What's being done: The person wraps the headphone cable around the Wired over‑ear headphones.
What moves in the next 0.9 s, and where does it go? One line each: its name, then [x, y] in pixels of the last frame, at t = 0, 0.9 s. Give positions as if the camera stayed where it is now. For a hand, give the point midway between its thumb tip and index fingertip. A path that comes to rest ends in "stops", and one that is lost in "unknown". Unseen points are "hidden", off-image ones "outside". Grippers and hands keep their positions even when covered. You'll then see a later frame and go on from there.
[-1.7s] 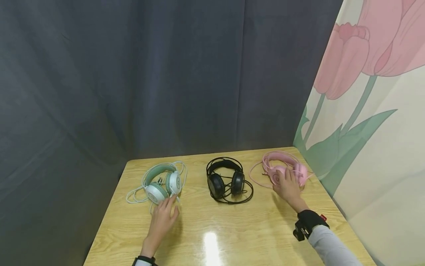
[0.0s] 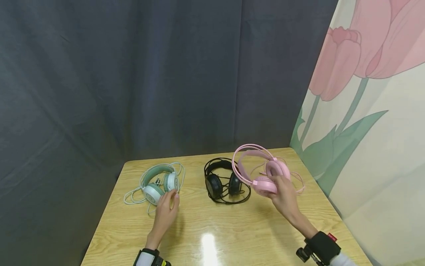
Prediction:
pink wired over-ear headphones: [261, 172] [237, 185]
left hand: [182, 193] [189, 186]
right hand: [272, 187] [256, 206]

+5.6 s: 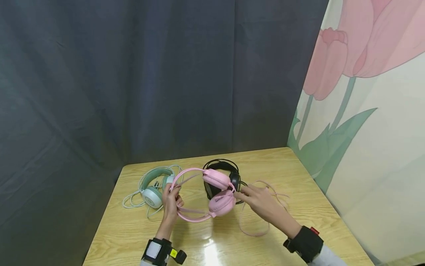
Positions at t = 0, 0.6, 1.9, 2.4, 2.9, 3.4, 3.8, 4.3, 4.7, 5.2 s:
pink wired over-ear headphones: [207, 194] [210, 198] [214, 206] [215, 209] [215, 214] [215, 216] [216, 214] [214, 207] [211, 202] [202, 191]
left hand: [184, 187] [188, 188] [195, 192] [195, 195] [195, 199] [192, 201] [192, 199] [189, 194] [184, 192] [176, 192]
right hand: [243, 195] [231, 190] [224, 188] [226, 184] [229, 183] [233, 184] [233, 188] [232, 187] [235, 191] [237, 193]

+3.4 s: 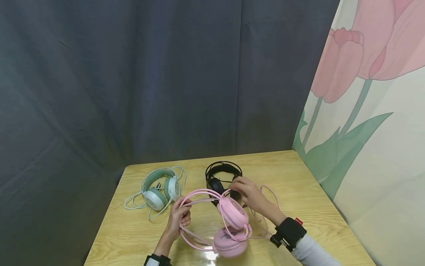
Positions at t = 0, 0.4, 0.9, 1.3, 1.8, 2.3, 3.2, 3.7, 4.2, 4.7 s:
pink wired over-ear headphones: [218, 222] [219, 220] [217, 212] [214, 207] [205, 196] [195, 184] [193, 180] [195, 184] [200, 190] [204, 197]
left hand: [195, 205] [195, 203] [191, 198] [186, 196] [178, 196] [173, 193] [170, 187] [171, 190] [176, 189] [182, 192]
right hand: [237, 189] [237, 193] [236, 192] [239, 196] [241, 198] [241, 200] [229, 211] [232, 210] [230, 206] [233, 203]

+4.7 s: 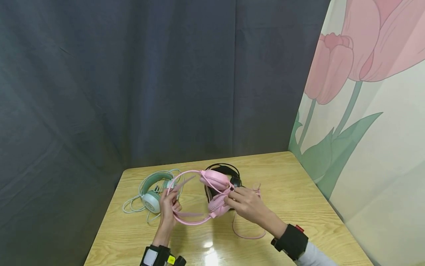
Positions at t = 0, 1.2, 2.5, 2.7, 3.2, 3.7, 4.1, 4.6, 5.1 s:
pink wired over-ear headphones: [203, 197] [211, 209] [213, 216] [213, 216] [214, 220] [209, 221] [210, 220] [207, 218] [205, 214]
left hand: [180, 192] [191, 198] [194, 202] [195, 202] [197, 204] [186, 204] [186, 203] [182, 202] [181, 201]
right hand: [231, 202] [233, 203] [233, 195] [234, 193] [233, 194] [241, 190] [247, 189] [248, 189] [252, 189]

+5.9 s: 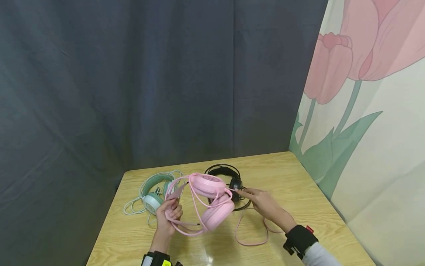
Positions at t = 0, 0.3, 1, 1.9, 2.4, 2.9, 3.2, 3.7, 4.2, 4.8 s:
pink wired over-ear headphones: [203, 204] [204, 194] [203, 182] [201, 183] [197, 184] [194, 185] [191, 185] [188, 188] [192, 190] [198, 196]
left hand: [177, 202] [179, 197] [180, 188] [179, 187] [176, 189] [172, 190] [169, 191] [168, 192] [170, 193] [176, 193]
right hand: [250, 194] [246, 195] [242, 198] [236, 206] [234, 201] [237, 201] [237, 201] [246, 197] [244, 192] [243, 195]

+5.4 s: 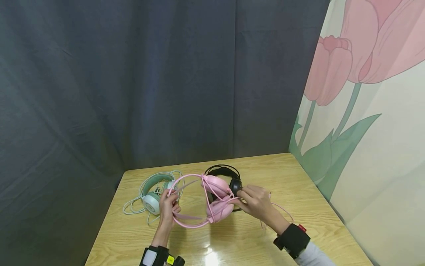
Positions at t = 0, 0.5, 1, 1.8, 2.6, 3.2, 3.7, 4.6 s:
pink wired over-ear headphones: [204, 200] [207, 202] [211, 210] [214, 219] [213, 223] [211, 222] stops
left hand: [182, 194] [185, 195] [193, 198] [198, 203] [194, 205] [189, 204] stops
right hand: [239, 200] [238, 197] [236, 201] [236, 197] [239, 193] [248, 194] stops

